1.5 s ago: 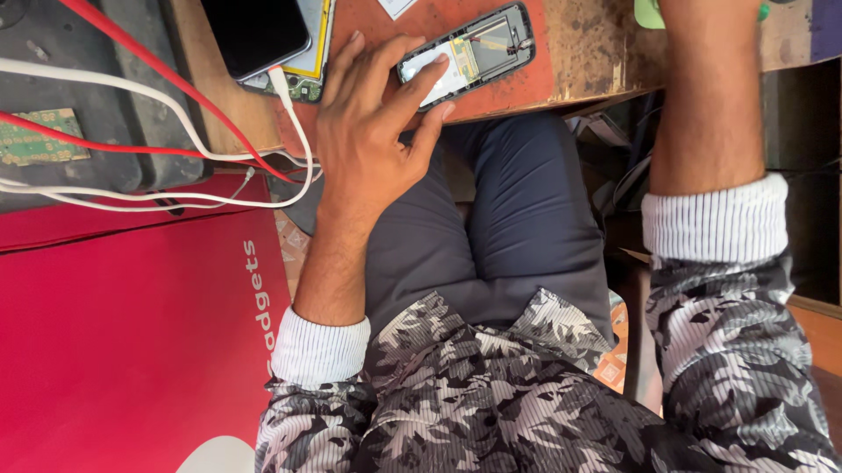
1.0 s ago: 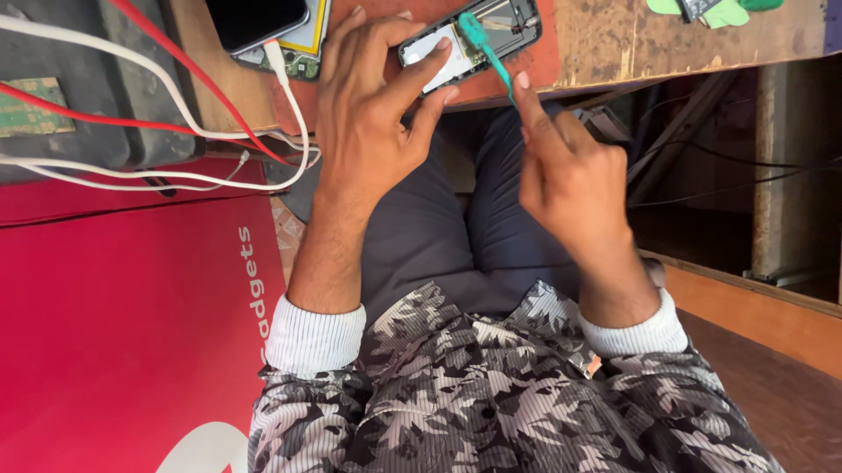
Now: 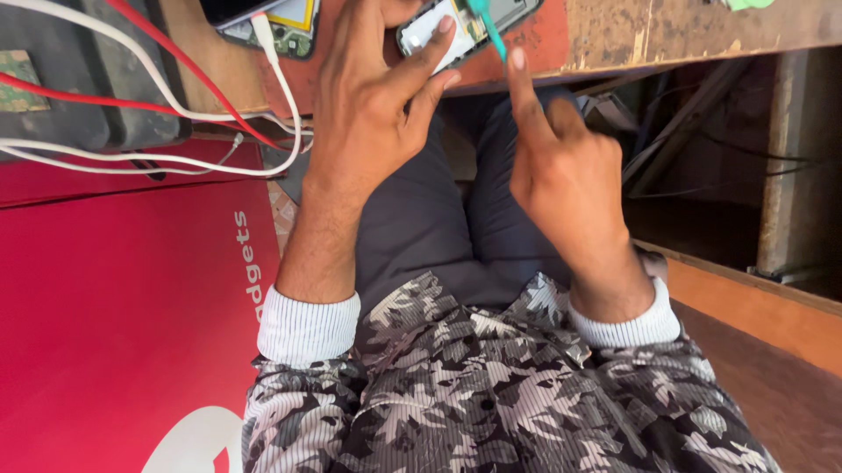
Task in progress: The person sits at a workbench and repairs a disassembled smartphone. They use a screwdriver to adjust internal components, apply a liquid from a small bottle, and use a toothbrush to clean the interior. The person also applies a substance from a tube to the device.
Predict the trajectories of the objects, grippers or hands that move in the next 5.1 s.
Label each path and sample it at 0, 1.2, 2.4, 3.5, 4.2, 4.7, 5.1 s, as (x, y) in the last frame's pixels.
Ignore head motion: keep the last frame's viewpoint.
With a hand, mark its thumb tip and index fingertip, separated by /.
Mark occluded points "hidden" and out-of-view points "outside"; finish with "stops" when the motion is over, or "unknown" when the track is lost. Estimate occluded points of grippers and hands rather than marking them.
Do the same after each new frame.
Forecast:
disassembled smartphone: (470, 20) (469, 18) (471, 20) (482, 22) (491, 19) stops
teal toothbrush: (504, 56) (523, 88) (527, 94) (669, 56) (659, 10) stops
left hand: (446, 76)/(448, 22) (446, 74)/(444, 15) (449, 75)/(447, 15) (447, 71)/(446, 8) (460, 67)/outside stops
right hand: (534, 130)/(519, 57) (553, 153)/(531, 78) (556, 154)/(537, 82) (677, 134)/(698, 66) (740, 5)/(738, 14) unknown

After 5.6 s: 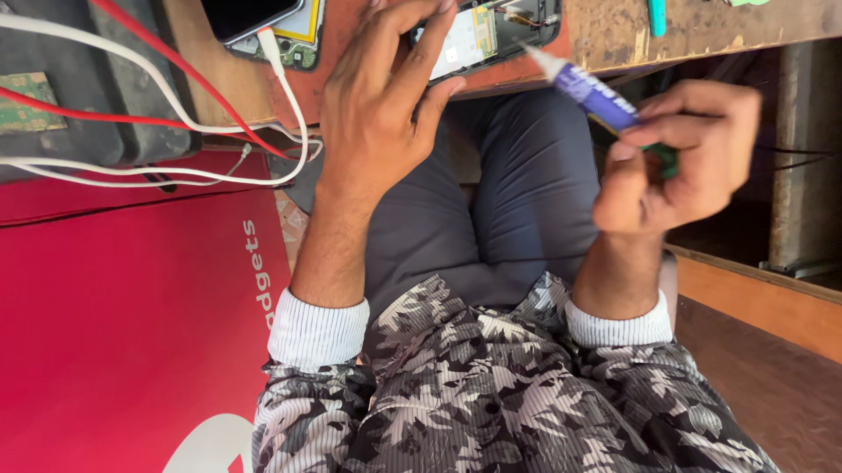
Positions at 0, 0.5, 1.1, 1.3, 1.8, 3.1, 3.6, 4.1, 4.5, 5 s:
blue flux paste tube: (599, 101) (576, 100) stops
right hand: (635, 136)/(646, 128) (612, 137)/(617, 126) stops

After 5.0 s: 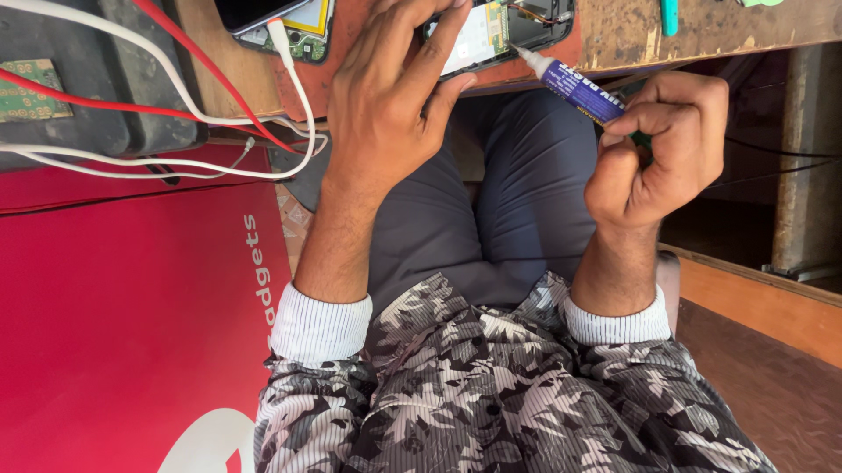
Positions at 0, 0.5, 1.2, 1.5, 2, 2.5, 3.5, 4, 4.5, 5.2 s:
blue flux paste tube: (585, 95) (580, 107) (583, 89) (635, 74) hidden hidden hidden hidden hidden hidden
dark gray metal-tipped repair tool: hidden hidden hidden hidden hidden hidden (813, 191) (606, 136) (599, 136) (591, 137)
left hand: (462, 81)/(461, 10) (462, 80)/(459, 10) (465, 80)/(462, 9) (467, 79)/(465, 6) (466, 77)/outside (477, 75)/outside (468, 77)/outside (473, 73)/outside (470, 74)/outside (474, 79)/outside
right hand: (625, 130)/(626, 121) (618, 140)/(623, 131) (618, 122)/(622, 117) (660, 120)/(668, 115) (818, 25)/outside (830, 1)/outside (817, 22)/outside (569, 95)/(577, 80) (558, 102)/(565, 91) (553, 104)/(563, 93)

